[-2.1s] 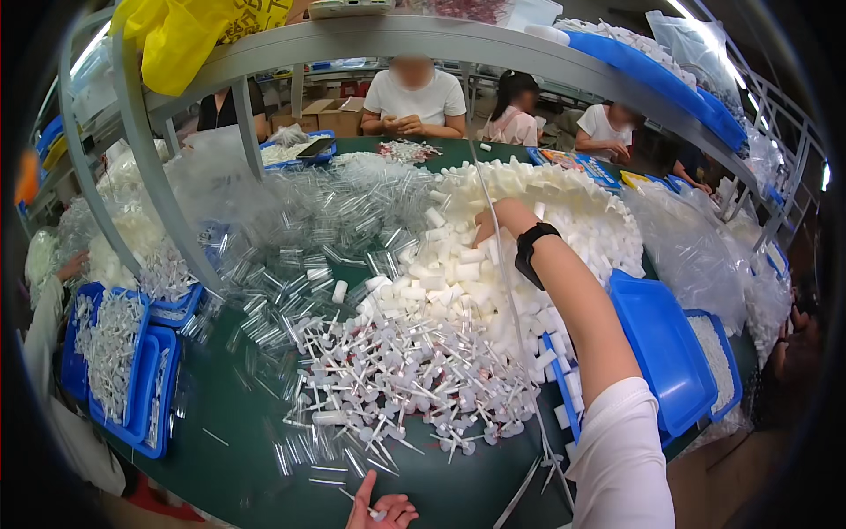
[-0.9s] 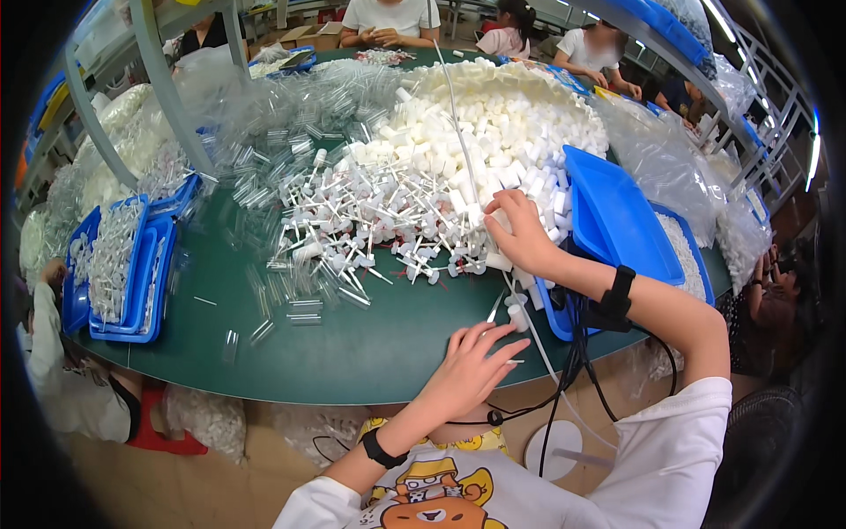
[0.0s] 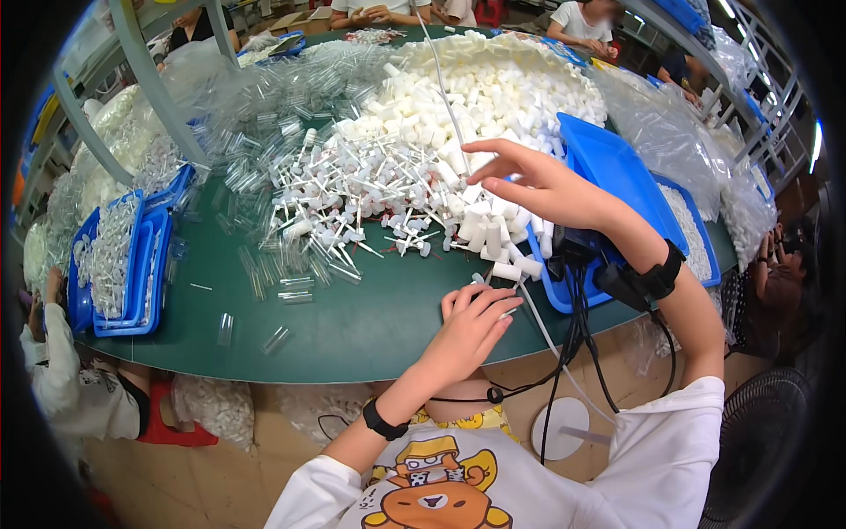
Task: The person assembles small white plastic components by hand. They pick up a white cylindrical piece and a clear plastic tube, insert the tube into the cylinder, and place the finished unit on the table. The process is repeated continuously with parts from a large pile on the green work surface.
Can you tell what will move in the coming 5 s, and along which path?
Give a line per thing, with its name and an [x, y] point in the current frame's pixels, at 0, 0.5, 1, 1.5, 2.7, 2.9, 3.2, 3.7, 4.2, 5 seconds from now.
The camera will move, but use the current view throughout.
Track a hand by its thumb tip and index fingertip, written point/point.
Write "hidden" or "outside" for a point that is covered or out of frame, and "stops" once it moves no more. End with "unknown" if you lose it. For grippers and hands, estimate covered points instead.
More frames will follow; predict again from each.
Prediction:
white plastic cylinder: hidden hidden hidden hidden [385, 390] [369, 346] [370, 341] [402, 366] [408, 359] [345, 362]
white stem with round cap and wires: [509, 312] [417, 319] [327, 321] [329, 337] [357, 367] [341, 342] [318, 351] [350, 361] [389, 355] [444, 316]
left hand: [504, 322]/[517, 302] [304, 360]/[298, 342] [328, 334]/[323, 310] [330, 341]/[335, 318] [359, 369]/[358, 347] [343, 343]/[345, 321] [326, 347]/[333, 331] [391, 373]/[366, 367] [412, 371]/[399, 350] [352, 374]/[342, 347]
right hand: [489, 185]/[462, 152] [325, 354]/[323, 345] [323, 414]/[294, 384] [500, 303]/[500, 280] [397, 398]/[390, 380] [376, 359]/[375, 341] [378, 351]/[376, 332] [408, 377]/[400, 355] [400, 369]/[396, 336] [448, 333]/[454, 320]

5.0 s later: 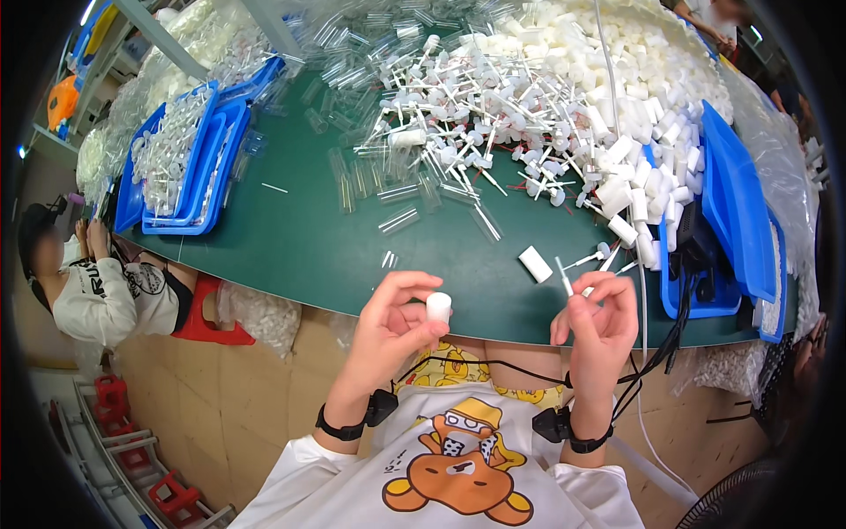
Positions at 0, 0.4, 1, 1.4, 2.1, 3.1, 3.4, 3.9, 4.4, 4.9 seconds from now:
white plastic cylinder: [439, 308] [453, 311] [482, 334] [493, 333] [505, 318] [512, 336] [511, 336] [515, 336] [534, 323] [545, 330]
white stem with round cap and wires: [570, 284] [558, 328] [534, 353] [531, 344] [514, 334] [521, 331] [520, 323] [525, 334] [542, 314] [560, 324]
left hand: [444, 325]/[440, 290] [454, 330]/[456, 284] [470, 346]/[482, 302] [498, 350]/[501, 309] [502, 332]/[509, 295] [514, 345]/[518, 306] [510, 348]/[504, 325] [507, 346]/[512, 325] [442, 312]/[448, 284] [234, 227]/[223, 213]
right hand: [569, 305]/[580, 293] [558, 349]/[569, 304] [541, 362]/[534, 324] [541, 352]/[530, 321] [513, 336]/[506, 311] [525, 335]/[523, 311] [524, 333]/[523, 310] [497, 360]/[504, 305] [510, 338]/[511, 301] [521, 343]/[531, 319]

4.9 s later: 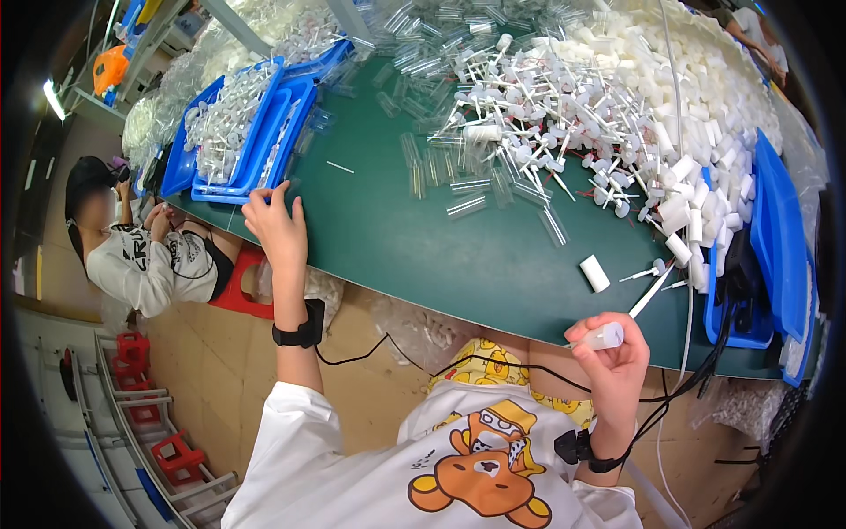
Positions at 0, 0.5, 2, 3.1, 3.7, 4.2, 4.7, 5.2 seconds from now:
white plastic cylinder: [599, 339] [600, 355] [567, 385] [556, 383] [546, 393] [542, 358] stops
white stem with round cap and wires: [613, 335] [627, 356] [593, 384] [580, 384] [559, 385] [544, 350] stops
left hand: [293, 201]/[282, 186] [398, 260]/[385, 232] [541, 401]/[550, 373] [553, 401]/[560, 372] [552, 406]/[558, 385] [550, 363]/[551, 373] [548, 360]/[550, 372] [546, 364]/[551, 362]
right hand: [574, 349]/[588, 326] [572, 370]/[600, 345] [556, 403]/[573, 376] [580, 390]/[560, 372] [560, 395]/[542, 364] [528, 364]/[527, 352] stops

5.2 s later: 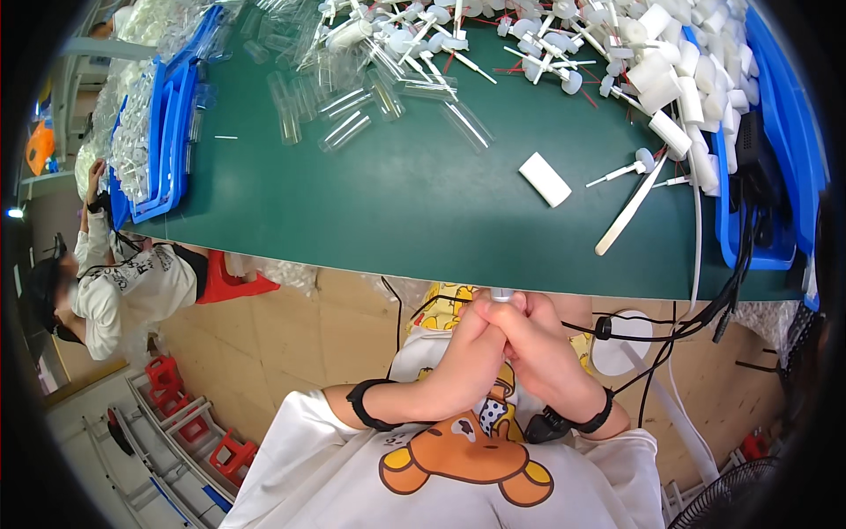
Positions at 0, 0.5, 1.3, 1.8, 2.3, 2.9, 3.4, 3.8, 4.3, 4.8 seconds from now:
white plastic cylinder: [501, 298] [500, 301] [405, 349] [390, 272] hidden hidden hidden hidden hidden hidden
white stem with round cap and wires: [501, 292] [501, 293] [403, 326] hidden hidden hidden hidden hidden hidden hidden
white plastic cylinder: [545, 179] [545, 179] [545, 179] [545, 179] [545, 179] [496, 232] [501, 272] [496, 259] [508, 276] [520, 277]
white stem with round cap and wires: [636, 165] [636, 165] [636, 165] [636, 165] [636, 165] [636, 165] [598, 201] [594, 279] [564, 345] [527, 318]
left hand: [509, 306]/[517, 301] [516, 305]/[517, 289] [379, 321]/[432, 333] [396, 274]/[392, 272] [430, 311]/[424, 301] [501, 234]/[491, 206] [515, 297]/[497, 247] [512, 271]/[508, 219] [501, 288]/[525, 233] [513, 307]/[531, 254]
right hand: [484, 306]/[484, 302] [477, 315]/[470, 288] [465, 369]/[476, 298] [465, 370]/[468, 316] [524, 289]/[534, 253] [608, 214]/[632, 194] [610, 204]/[614, 180] [609, 279]/[607, 245] [553, 352]/[559, 303] [514, 335]/[530, 287]

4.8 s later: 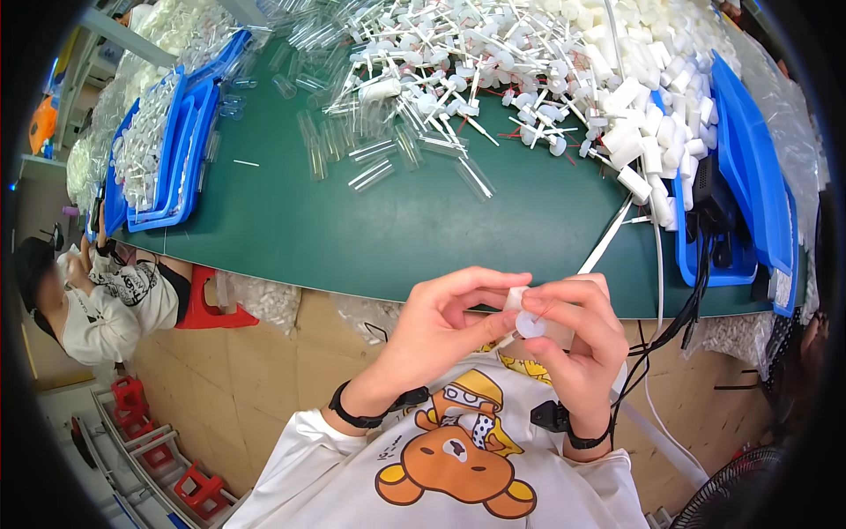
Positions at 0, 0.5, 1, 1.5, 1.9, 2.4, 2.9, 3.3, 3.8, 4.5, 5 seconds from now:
white plastic cylinder: [516, 300] [530, 307] [538, 317] [531, 321] [543, 307] [558, 324] [536, 326] [525, 341] [512, 340] [502, 345] [490, 339]
white stem with round cap and wires: [526, 327] [534, 316] [549, 302] [550, 302] [552, 300] [588, 323] [567, 330] [554, 341] [551, 340] [522, 335] [494, 327]
clear plastic tube: [371, 176] [371, 176] [371, 176] [371, 176] [371, 176] [387, 192] [489, 317] [487, 340] [486, 342] hidden hidden
left hand: [513, 322]/[526, 280] [520, 326]/[537, 291] [535, 320]/[536, 281] [536, 330]/[531, 308] [536, 317]/[530, 298] [404, 205]/[385, 175] [499, 344]/[486, 308] [492, 360]/[476, 333] [497, 358]/[482, 335] [528, 359]/[523, 335] [502, 344]/[504, 353]
right hand: [515, 344]/[529, 301] [524, 331]/[538, 298] [537, 308]/[554, 285] [551, 308]/[548, 287] [511, 332]/[526, 280] [530, 343]/[552, 307] [504, 338]/[525, 312] [495, 358]/[506, 329] [512, 356]/[527, 338] [519, 361]/[493, 317] [470, 347]/[471, 327]

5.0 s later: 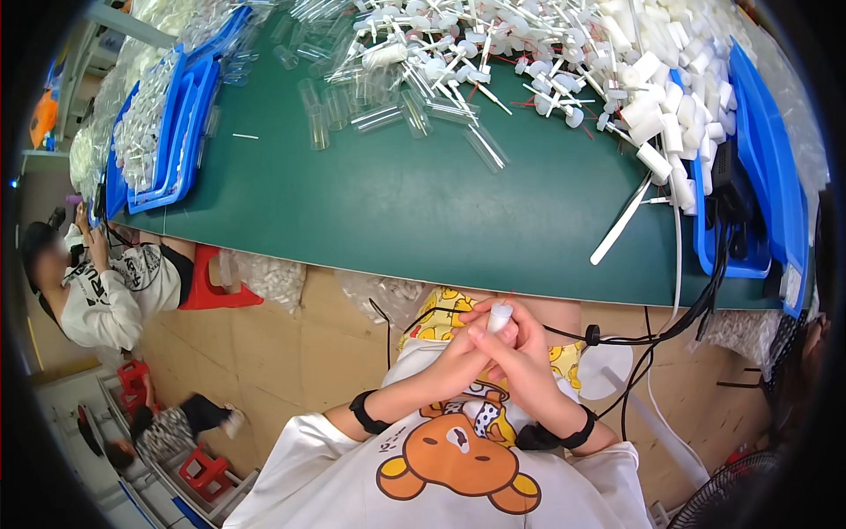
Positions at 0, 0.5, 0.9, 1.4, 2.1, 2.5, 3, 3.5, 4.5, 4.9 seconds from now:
white plastic cylinder: [498, 321] [499, 312] [500, 311] [496, 310] [477, 320] [472, 316] [481, 308] [486, 304] [480, 304] [388, 293]
white stem with round cap and wires: [502, 309] [499, 303] [500, 303] [497, 303] [482, 308] [473, 303] [482, 300] [486, 299] [482, 294] [389, 285]
left hand: [510, 328]/[512, 337] [510, 318]/[524, 316] [501, 311]/[509, 311] [509, 310]/[510, 323] [489, 328]/[497, 305] [476, 320]/[489, 311] [493, 309]/[497, 317] [497, 319]/[504, 320] [495, 313]/[497, 322] [394, 301]/[396, 294]
right hand: [477, 330]/[478, 308] [488, 322]/[481, 306] [494, 320]/[483, 306] [469, 308]/[471, 302] [458, 344]/[475, 300] [457, 335]/[464, 301] [468, 308]/[462, 302] [478, 309]/[483, 317] [456, 316]/[455, 298] [456, 372]/[458, 344]

